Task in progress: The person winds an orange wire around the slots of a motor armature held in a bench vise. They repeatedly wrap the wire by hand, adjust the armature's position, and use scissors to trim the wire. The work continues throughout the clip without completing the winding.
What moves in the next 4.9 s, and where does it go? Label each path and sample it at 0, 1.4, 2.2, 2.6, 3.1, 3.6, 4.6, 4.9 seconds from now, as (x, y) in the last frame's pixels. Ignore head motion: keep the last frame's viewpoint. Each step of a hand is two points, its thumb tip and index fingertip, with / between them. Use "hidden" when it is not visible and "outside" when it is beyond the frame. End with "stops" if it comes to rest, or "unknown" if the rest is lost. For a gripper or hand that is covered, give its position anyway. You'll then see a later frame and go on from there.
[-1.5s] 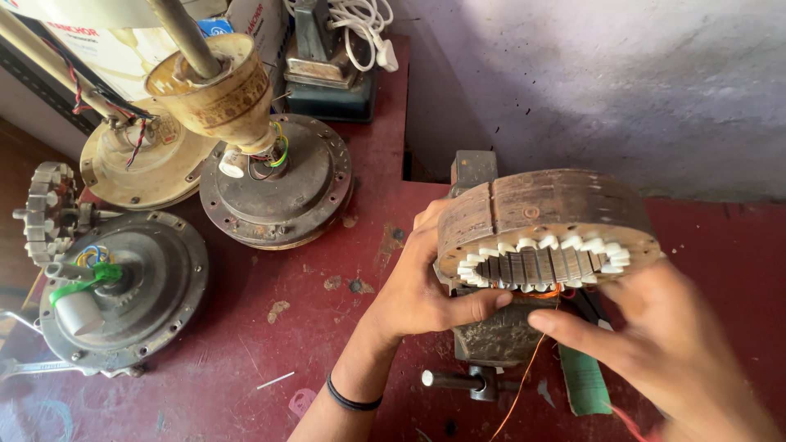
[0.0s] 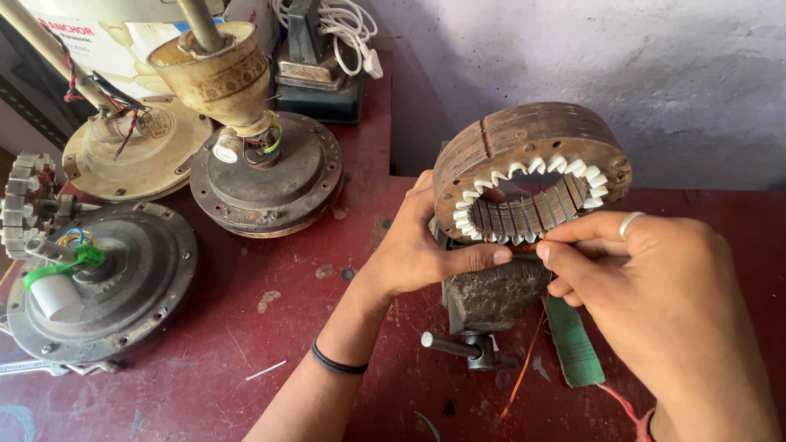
ring-shaped motor stator with white slot liners: (532, 177) (526, 182) (526, 184) (521, 186) (516, 183) (520, 187) stops
orange copper wire: (538, 331) (547, 307) (545, 306) (561, 313) (552, 326) (547, 329) (524, 318) (522, 318)
left hand: (503, 263)/(494, 202) (495, 256)/(486, 182) (494, 259)/(492, 184) (505, 261)/(493, 188) (505, 258)/(502, 210) (504, 259)/(499, 213) (503, 262)/(502, 216) (508, 263)/(498, 193)
right hand: (552, 252)/(549, 243) (532, 262)/(527, 192) (535, 260)/(527, 204) (552, 268)/(567, 244) (556, 299)/(565, 306) (559, 356)/(568, 345) (549, 334)/(560, 329) (555, 323)/(574, 317)

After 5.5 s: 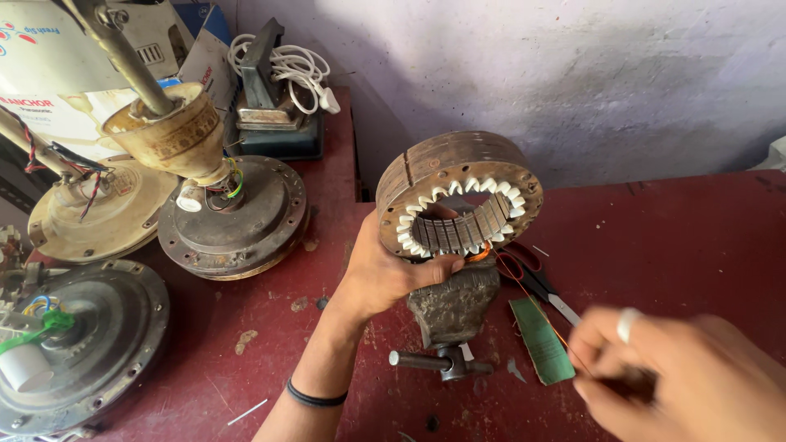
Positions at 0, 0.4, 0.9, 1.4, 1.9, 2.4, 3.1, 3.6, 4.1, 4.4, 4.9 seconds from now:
orange copper wire: (540, 313) (523, 331) (493, 341) (520, 321) (512, 343) (483, 322) (543, 340) (547, 398) (557, 415) (552, 335) (562, 325)
left hand: (460, 270)/(449, 214) (459, 271)/(447, 215) (459, 262)/(447, 213) (459, 265)/(445, 215) (459, 268)/(448, 214) (467, 267)/(453, 213) (466, 264)/(450, 215) (327, 224)/(325, 197) (526, 335)/(538, 314) (524, 329)/(536, 314) (522, 318)/(534, 307)
right hand: (589, 396)/(590, 364) outside/(610, 407) (540, 391)/(558, 356) (541, 391)/(543, 394) (532, 403)/(553, 387) (507, 300)/(535, 294) (533, 314)/(540, 307) (542, 354)/(541, 335) (559, 346)/(557, 328) (573, 370)/(557, 355) (653, 379)/(603, 324)

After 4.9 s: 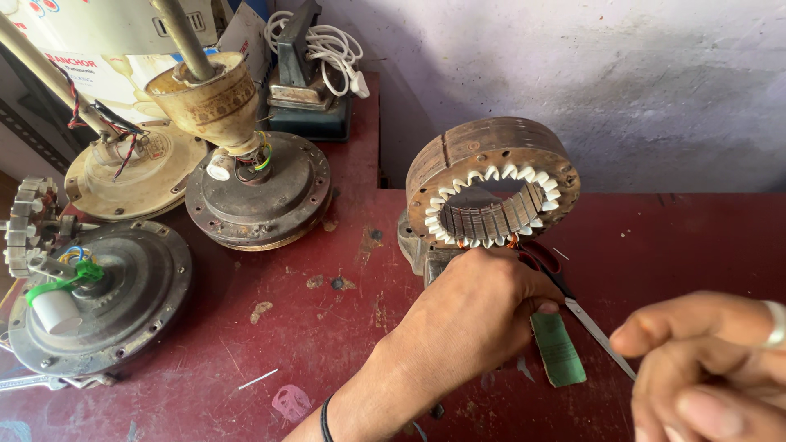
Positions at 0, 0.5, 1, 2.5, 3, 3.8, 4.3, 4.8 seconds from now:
orange copper wire: (583, 322) (629, 346) (549, 339) (548, 224) (553, 359) (554, 345) (521, 346) (514, 334)
left hand: (543, 310)/(557, 301) (526, 362)/(534, 295) (407, 148)/(455, 162) (486, 247)/(491, 241) (479, 231)/(485, 240) (446, 216)/(433, 218) (389, 164)/(457, 178) (417, 168)/(467, 199)
right hand: (676, 382)/(626, 325) (609, 230)/(604, 221) (546, 243)/(503, 236) (593, 241)/(560, 239) (498, 278)/(494, 244) (511, 271)/(508, 252) (481, 258)/(487, 254) (476, 245)/(484, 254)

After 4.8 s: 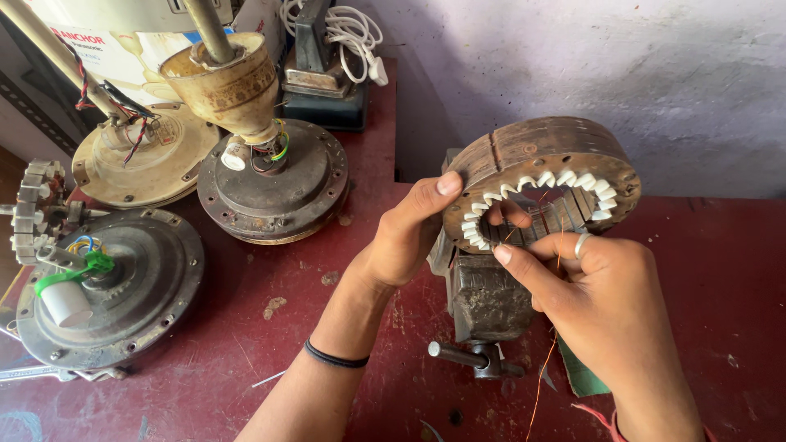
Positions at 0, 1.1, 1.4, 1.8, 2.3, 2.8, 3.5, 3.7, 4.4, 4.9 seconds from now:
orange copper wire: (547, 356) (572, 220) (531, 248) (555, 230) (556, 352) (555, 367) (546, 319) (553, 315) (553, 309) (550, 310)
left hand: (451, 173)/(500, 207) (531, 273)/(492, 128) (517, 237)/(475, 111) (510, 248)/(478, 127) (506, 258)/(505, 181) (515, 259)/(509, 185) (507, 268)/(501, 183) (508, 268)/(504, 182) (505, 265)/(507, 187) (511, 265)/(509, 189)
right hand: (506, 257)/(513, 266) (544, 283)/(548, 259) (539, 284)/(547, 257) (569, 251)/(585, 240) (527, 229)/(535, 211) (524, 225)/(537, 209) (546, 321)/(551, 299) (555, 301)/(555, 278) (588, 264)/(593, 253) (539, 265)/(535, 206)

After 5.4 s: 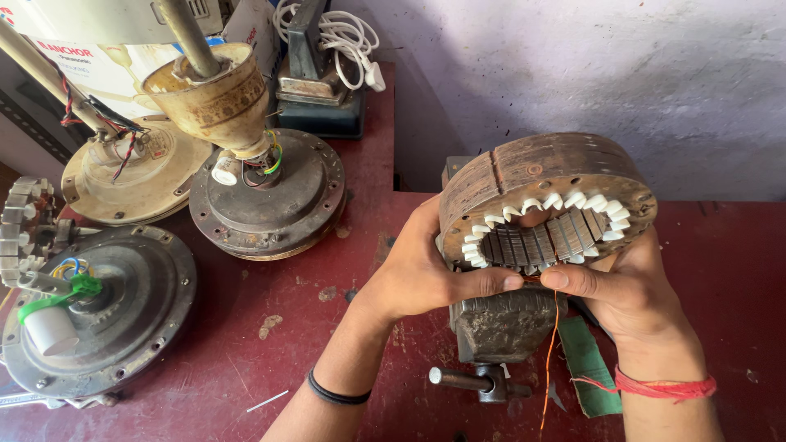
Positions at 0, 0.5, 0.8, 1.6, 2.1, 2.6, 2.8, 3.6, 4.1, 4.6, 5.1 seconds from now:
left hand: (517, 287)/(513, 198) (507, 291)/(511, 198) (504, 292)/(507, 197) (510, 288)/(512, 186) (505, 288)/(506, 191) (507, 291)/(512, 201) (510, 292)/(514, 208) (507, 291)/(501, 187) (506, 290)/(499, 199) (508, 292)/(498, 179) (504, 290)/(499, 194)
right hand: (547, 277)/(555, 196) (561, 287)/(563, 191) (562, 282)/(560, 189) (557, 279)/(554, 187) (554, 279)/(552, 193) (563, 279)/(562, 193) (557, 271)/(557, 190) (556, 277)/(546, 197) (553, 279)/(543, 209) (556, 282)/(549, 213) (561, 279)/(553, 205)

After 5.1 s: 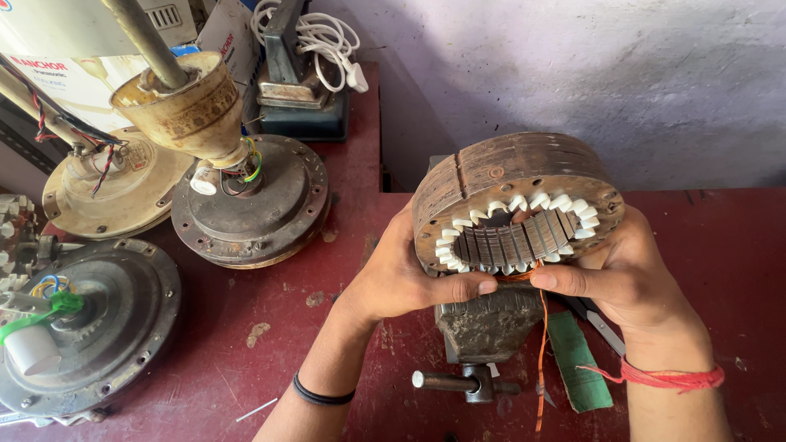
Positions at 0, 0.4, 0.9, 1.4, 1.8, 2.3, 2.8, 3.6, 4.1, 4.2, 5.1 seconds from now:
orange copper wire: (544, 331) (548, 330) (544, 327) (539, 353) (542, 367) (542, 360) (532, 349) (535, 342) (538, 344) (540, 344) (535, 389)
left hand: (486, 290)/(478, 193) (487, 289)/(470, 174) (484, 289)/(471, 182) (498, 291)/(487, 192) (495, 285)/(488, 215) (489, 282)/(485, 218) (489, 280)/(486, 218) (484, 283)/(483, 209) (482, 284)/(481, 198) (482, 283)/(479, 198) (475, 279)/(476, 193)
right hand: (543, 277)/(534, 201) (546, 265)/(533, 195) (540, 274)/(530, 192) (638, 225)/(666, 185) (534, 277)/(542, 272) (531, 274)/(540, 271) (523, 281)/(526, 269) (531, 284)/(525, 280) (537, 266)/(538, 278) (541, 270)/(537, 277) (500, 296)/(498, 271)

